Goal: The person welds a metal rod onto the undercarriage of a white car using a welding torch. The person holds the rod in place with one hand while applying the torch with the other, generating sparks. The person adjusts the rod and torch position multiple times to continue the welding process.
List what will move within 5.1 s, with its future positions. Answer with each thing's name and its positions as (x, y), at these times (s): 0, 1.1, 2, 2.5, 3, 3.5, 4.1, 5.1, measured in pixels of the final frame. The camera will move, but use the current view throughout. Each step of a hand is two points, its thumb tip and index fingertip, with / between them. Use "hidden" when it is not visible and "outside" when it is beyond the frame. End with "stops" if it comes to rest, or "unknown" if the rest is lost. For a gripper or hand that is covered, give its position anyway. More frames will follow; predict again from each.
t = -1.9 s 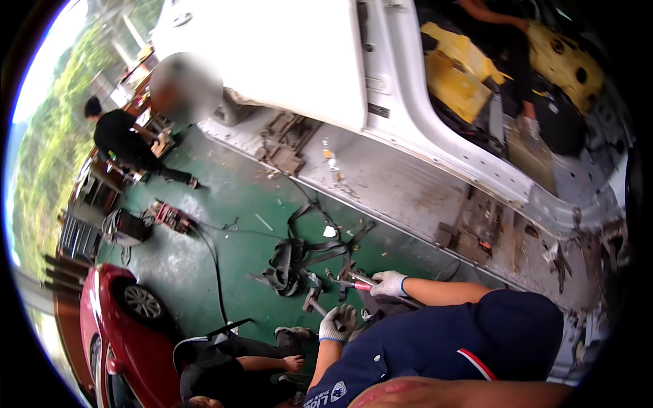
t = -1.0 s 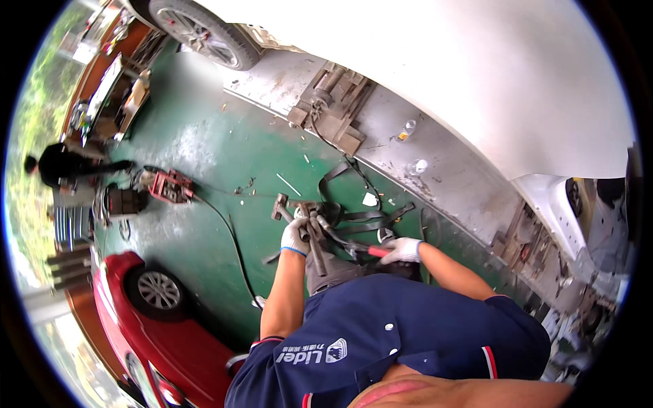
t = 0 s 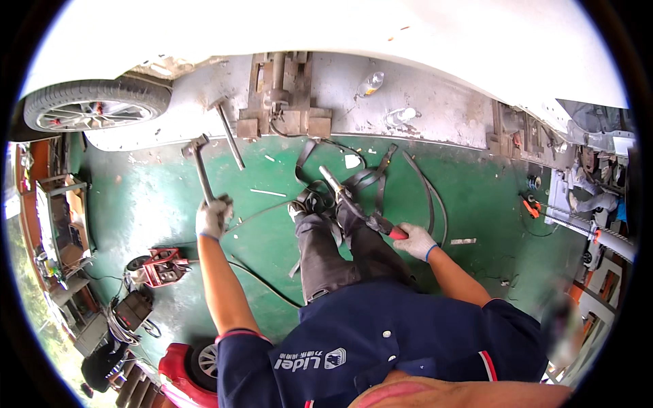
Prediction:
welding torch with red handle: (369, 219) (341, 225) (328, 182) (320, 116) (318, 104) (314, 99) (314, 98) (323, 102)
heavy hammer with thick steel handle: (202, 173) (251, 120) (260, 133) (261, 130) (268, 134) (269, 127) stops
left hand: (220, 204)/(223, 196) (254, 161)/(248, 163) (258, 173)/(270, 177) (264, 169)/(270, 180) (272, 170)/(280, 174) (274, 165)/(279, 170) stops
right hand: (396, 244)/(398, 233) (364, 254)/(363, 229) (351, 213)/(353, 192) (338, 153)/(348, 145) (340, 141)/(352, 133) (338, 135)/(353, 127) (339, 135)/(352, 121) (343, 141)/(355, 134)

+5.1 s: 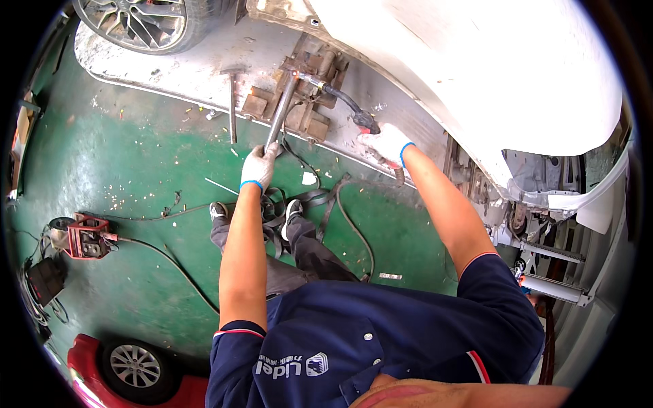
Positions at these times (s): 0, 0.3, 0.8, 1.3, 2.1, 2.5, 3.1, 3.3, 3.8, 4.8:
welding torch with red handle: (352, 105) (350, 101) (352, 100) (352, 100) (350, 102) (352, 106) (348, 105) (346, 105) (352, 107) (291, 211)
left hand: (274, 143)/(271, 152) (274, 143)/(269, 150) (273, 145)/(269, 152) (271, 146)/(269, 155) (271, 145)/(266, 153) (271, 145)/(268, 153) (271, 144)/(269, 152) (273, 144)/(266, 154) (272, 145)/(271, 154) (165, 272)/(168, 275)
right hand: (360, 140)/(365, 139) (360, 136)/(364, 131) (365, 136)/(369, 130) (365, 136)/(368, 129) (360, 137)/(362, 133) (361, 141)/(366, 141) (360, 140)/(367, 138) (357, 140)/(367, 145) (359, 144)/(363, 143) (306, 236)/(312, 221)

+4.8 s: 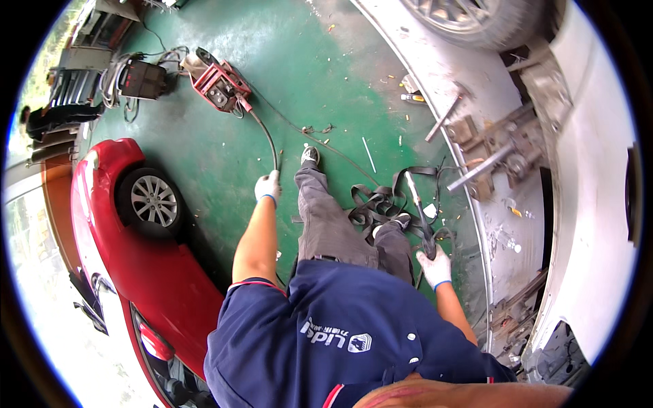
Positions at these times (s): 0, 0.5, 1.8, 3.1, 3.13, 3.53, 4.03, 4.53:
welding torch with red handle: (424, 226) (389, 222) (371, 207) (408, 198) (425, 196) (500, 207) (501, 202) (506, 194)
left hand: (274, 170)/(272, 175) (224, 111)/(216, 116) (218, 101)/(210, 102) (284, 160)/(283, 164) (295, 157)/(294, 161) (447, 172)/(437, 163) (459, 178)/(447, 176) (455, 177)/(443, 175)
right hand: (419, 254)/(429, 246) (381, 246)/(390, 243) (367, 222)/(374, 218) (403, 223)/(414, 220) (414, 224)/(425, 220) (489, 234)/(490, 231) (491, 226)/(493, 227) (491, 224)/(491, 224)

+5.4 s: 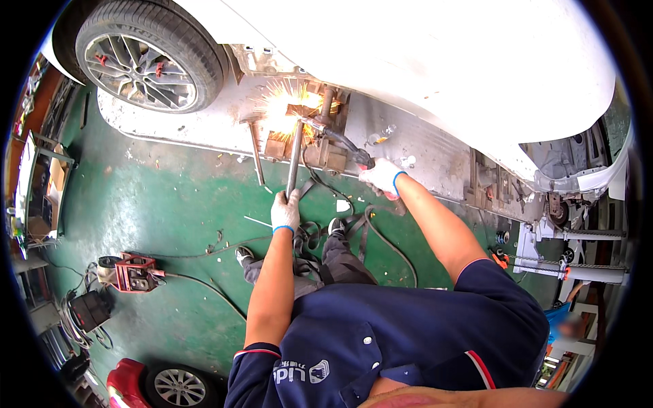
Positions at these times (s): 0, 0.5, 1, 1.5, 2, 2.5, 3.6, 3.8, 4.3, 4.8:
welding torch with red handle: (348, 144) (348, 146) (344, 153) (344, 151) (343, 150) (344, 153) (338, 161) (339, 160) (355, 156) (359, 176)
left hand: (295, 191)/(291, 195) (296, 190)/(290, 195) (291, 191)/(290, 193) (293, 191)/(293, 193) (294, 190)/(292, 193) (291, 190)/(293, 193) (289, 191)/(293, 192) (289, 191)/(293, 192) (288, 189)/(292, 193) (301, 176)/(304, 182)
right hand: (360, 177)/(367, 180) (358, 178)/(364, 181) (354, 186)/(357, 186) (351, 184)/(354, 183) (349, 184)/(354, 184) (350, 188)/(355, 187) (341, 191)/(346, 190) (340, 191)/(345, 191) (354, 195)/(358, 189) (359, 211)/(365, 208)

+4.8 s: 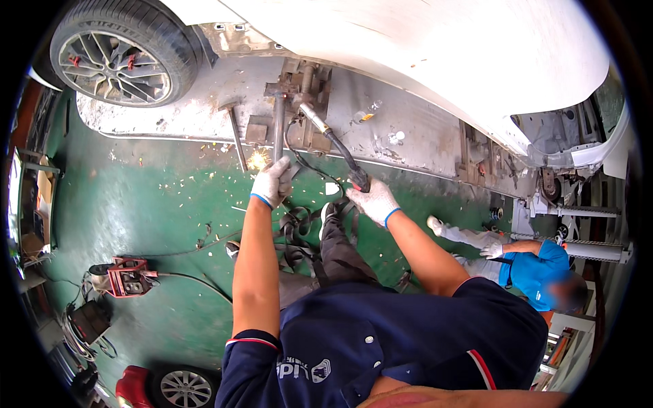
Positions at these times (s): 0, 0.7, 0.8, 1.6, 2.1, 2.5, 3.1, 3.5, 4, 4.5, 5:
welding torch with red handle: (346, 155) (337, 139) (333, 133) (347, 124) (347, 114) (349, 112) (374, 130) (384, 203) (348, 213) (343, 170) (340, 123)
left hand: (285, 158)/(288, 165) (283, 161)/(270, 171) (282, 161)/(269, 171) (268, 165)/(263, 167) (270, 164)/(265, 165) (269, 159)/(266, 159) (268, 158)/(264, 156) (269, 155)/(266, 152) (264, 151)/(263, 150) (265, 153)/(263, 154) (255, 161)/(252, 151)
right hand: (349, 192)/(354, 188) (347, 171)/(353, 167) (345, 168)/(350, 164) (362, 160)/(366, 156) (364, 150)/(371, 149) (366, 148)/(375, 152) (363, 165)/(369, 169) (360, 246)/(369, 243) (330, 258)/(341, 247) (337, 211)/(345, 210) (348, 160)/(355, 161)

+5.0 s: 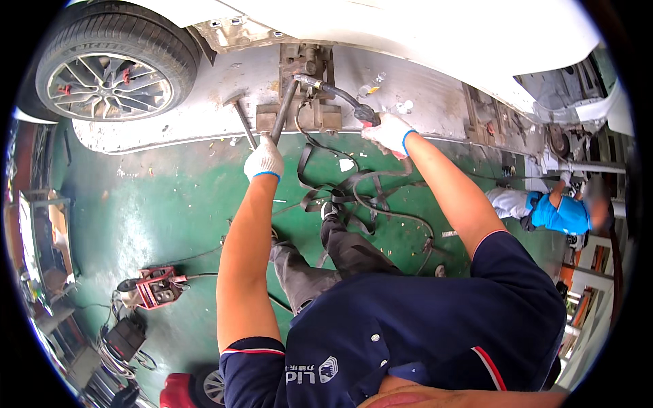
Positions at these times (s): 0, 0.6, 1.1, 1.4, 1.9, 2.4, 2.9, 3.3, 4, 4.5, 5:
welding torch with red handle: (349, 100) (351, 94) (351, 89) (357, 89) (351, 91) stops
heavy hammer with thick steel handle: (285, 107) (284, 108) (282, 106) (282, 109) (277, 112) (277, 109) (274, 116) stops
right hand: (363, 135)/(369, 135) (372, 122)/(377, 121) (374, 115)/(380, 114) (376, 119)/(381, 117) (372, 119)/(377, 118) (371, 119)/(378, 121) (372, 121)/(378, 122) (374, 124)/(378, 123) (374, 122)/(376, 123) stops

